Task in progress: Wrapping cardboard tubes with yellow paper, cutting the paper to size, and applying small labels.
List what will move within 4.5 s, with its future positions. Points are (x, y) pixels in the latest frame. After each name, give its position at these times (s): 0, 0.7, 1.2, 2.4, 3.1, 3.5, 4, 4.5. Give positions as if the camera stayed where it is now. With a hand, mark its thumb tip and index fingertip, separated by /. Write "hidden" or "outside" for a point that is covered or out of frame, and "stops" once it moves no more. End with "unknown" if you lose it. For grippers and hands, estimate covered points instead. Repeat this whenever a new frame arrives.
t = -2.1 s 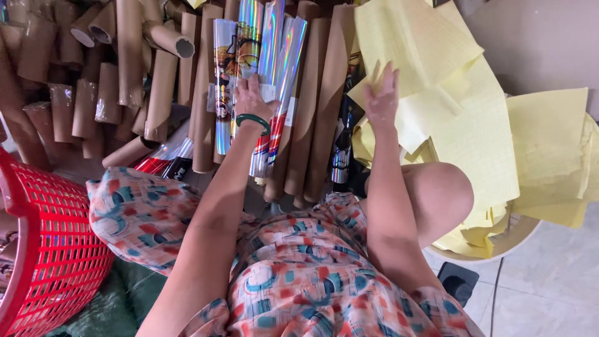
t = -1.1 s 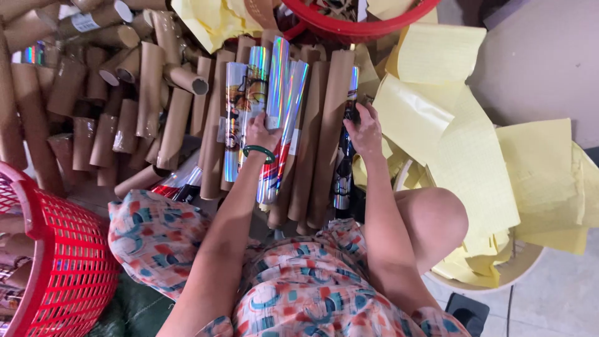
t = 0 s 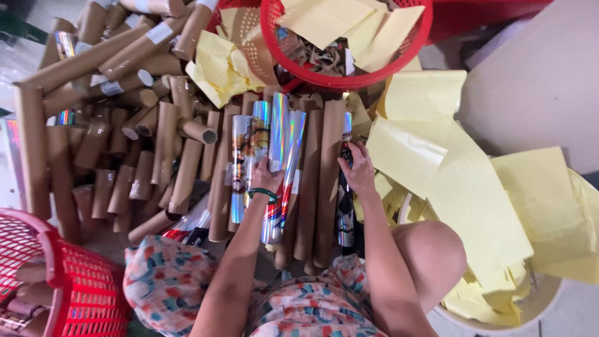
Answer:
holographic roll with black print: (345, 180) (340, 179) (340, 175) (344, 177) (350, 170) (346, 171) (338, 171) (335, 170)
long brown cardboard tube: (328, 183) (328, 183) (328, 183) (328, 183) (328, 183) (335, 168) (316, 169) (307, 159)
left hand: (283, 171)/(265, 157) (283, 169)/(267, 159) (284, 168)/(267, 154) (285, 170)/(269, 155) (322, 177)/(313, 156) (333, 175)/(319, 158) (322, 165)/(303, 138) (307, 155)/(293, 127)
right hand: (339, 160)/(350, 145) (339, 159)/(349, 143) (339, 160)/(349, 143) (338, 167)/(350, 146) (335, 174)/(348, 150) (337, 169)/(355, 152) (334, 170)/(348, 151) (340, 172)/(340, 156)

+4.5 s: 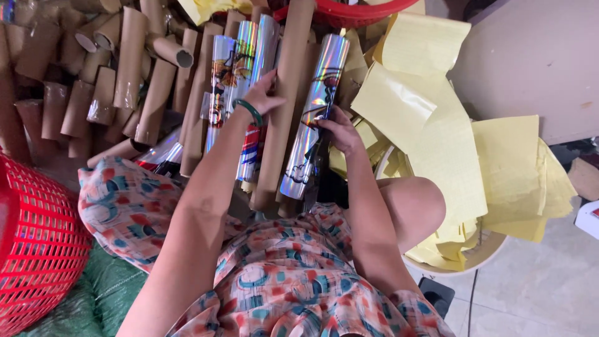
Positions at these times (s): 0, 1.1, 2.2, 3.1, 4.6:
holographic roll with black print: (314, 117) (350, 105) (332, 112) (315, 113) (315, 113)
holographic roll with red and blue print: (259, 94) (265, 95) (265, 99) (272, 103) (279, 111)
holographic roll with red stripes: (268, 94) (268, 94) (284, 88) (287, 133) (287, 133)
long brown cardboard tube: (285, 98) (291, 116) (291, 116) (307, 111) (325, 113)
left hand: (285, 101)/(273, 69) (269, 109)/(263, 75) (298, 127)/(286, 101) (277, 126)/(259, 105) (286, 135)/(270, 106)
right hand: (320, 123)/(321, 105) (348, 119)/(367, 102) (329, 123)/(341, 103) (304, 114)/(316, 100) (321, 117)/(337, 103)

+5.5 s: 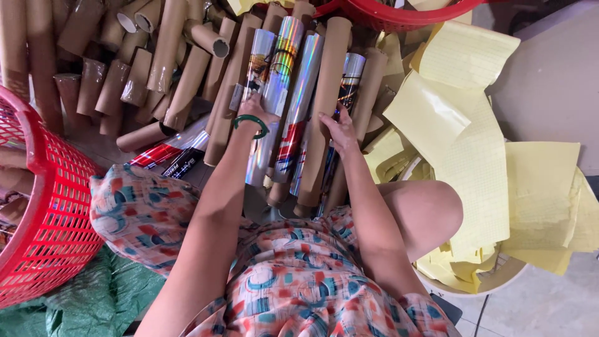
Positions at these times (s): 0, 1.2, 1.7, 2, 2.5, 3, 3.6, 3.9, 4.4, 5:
holographic roll with orange cartoon print: (273, 101) (287, 105) (286, 109) (292, 110) (301, 114) (319, 120) (303, 111) (302, 107) (309, 107) (316, 116)
long brown cardboard tube: (324, 110) (310, 113) (305, 122) (310, 126) (312, 136) (288, 80) stops
long brown cardboard tube: (361, 112) (361, 112) (346, 131) (331, 120) (330, 119) (347, 119) (328, 125) (333, 121) (331, 132) (331, 132)
white printed label: hidden (293, 92) (291, 95) (296, 96) (303, 104) (322, 121) (305, 109) (304, 107) (309, 105) (317, 109)
left hand: (278, 120)/(259, 101) (287, 113)/(271, 89) (286, 116)/(267, 92) (287, 114)/(291, 97) (292, 122)/(299, 106) (322, 143)/(302, 118) (300, 125)/(287, 105) (296, 122)/(288, 107) (300, 121)/(297, 105) (300, 134)/(301, 115)
right hand: (320, 116)/(332, 100) (321, 111)/(325, 97) (339, 137)/(368, 107) (330, 116)/(357, 81) (335, 107)/(354, 79) (342, 123)/(366, 99) (330, 117)/(349, 100) (330, 120)/(354, 101) (314, 117)/(318, 111) (340, 96)/(347, 94)

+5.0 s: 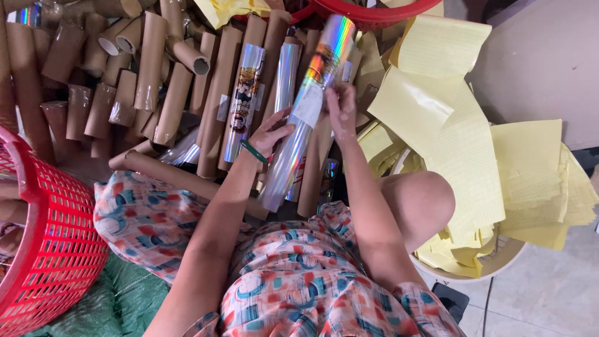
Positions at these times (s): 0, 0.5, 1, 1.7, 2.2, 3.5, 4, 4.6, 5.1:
holographic roll with orange cartoon print: (307, 110) (299, 107) (283, 92) (267, 94) (273, 102) stops
white printed label: (309, 104) (303, 100) (314, 106) (316, 103) (309, 73) hidden hidden hidden (356, 98)
left hand: (293, 130)/(293, 111) (285, 122)/(289, 107) (275, 117)/(260, 91) (277, 107)/(252, 86) (306, 73)/(306, 62) (330, 110)/(333, 101) (326, 103)/(326, 101) (328, 104)/(328, 101) (330, 100)/(330, 99)
right hand: (331, 89)/(338, 87) (314, 104)/(310, 102) (312, 108)/(319, 96) (329, 104)/(326, 99) (342, 103)/(333, 101) (337, 106)/(336, 106) (335, 105)/(338, 104) stops

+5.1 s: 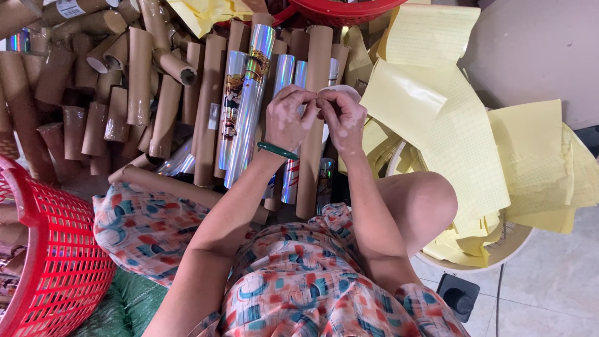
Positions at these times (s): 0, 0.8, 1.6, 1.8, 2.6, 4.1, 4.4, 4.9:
white printed label: (339, 94) (305, 73) (306, 97) (305, 94) (299, 115) (314, 83) (325, 79) (309, 71)
white label backing paper: hidden hidden hidden hidden hidden (293, 80) (265, 63) hidden
left hand: (313, 99)/(313, 98) (300, 90)/(301, 89) (299, 90)/(299, 80) (294, 91)/(298, 80) (294, 109)/(299, 103) (268, 81)/(268, 77) (230, 67)/(229, 66) (307, 96)/(307, 91)
right hand: (321, 101)/(320, 99) (327, 99)/(325, 98) (318, 125)/(318, 106) (328, 144)/(322, 102) (331, 118)/(330, 116) (336, 96)/(337, 96) (356, 90)/(356, 92) (355, 84)/(336, 80)

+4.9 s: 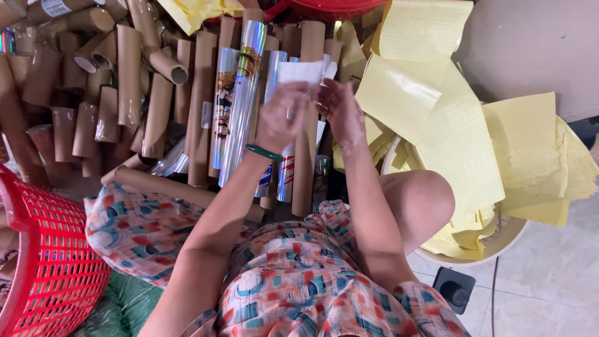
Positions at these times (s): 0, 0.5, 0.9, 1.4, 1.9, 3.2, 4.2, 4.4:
holographic roll with orange cartoon print: (241, 103) (241, 103) (241, 103) (241, 103) (241, 103) (242, 130) (275, 150) (275, 169)
long brown cardboard tube: (307, 120) (307, 120) (303, 113) (306, 115) (310, 111) (300, 136) (300, 154) (300, 154)
white printed label: (304, 74) (318, 116) (318, 117) (320, 119) (314, 114) (292, 133) (294, 141) hidden
left hand: (302, 100)/(302, 95) (304, 142)/(306, 129) (298, 138)/(301, 119) (308, 145)/(300, 120) (311, 143)/(291, 115) (261, 126)/(238, 101) (288, 145)/(266, 102) (289, 156)/(286, 116)
right hand: (351, 86)/(332, 82) (326, 117)/(327, 111) (325, 118)/(326, 112) (324, 119)/(326, 113) (311, 117)/(331, 99) (297, 131)/(316, 103) (347, 62)/(350, 61) (367, 42)/(371, 45)

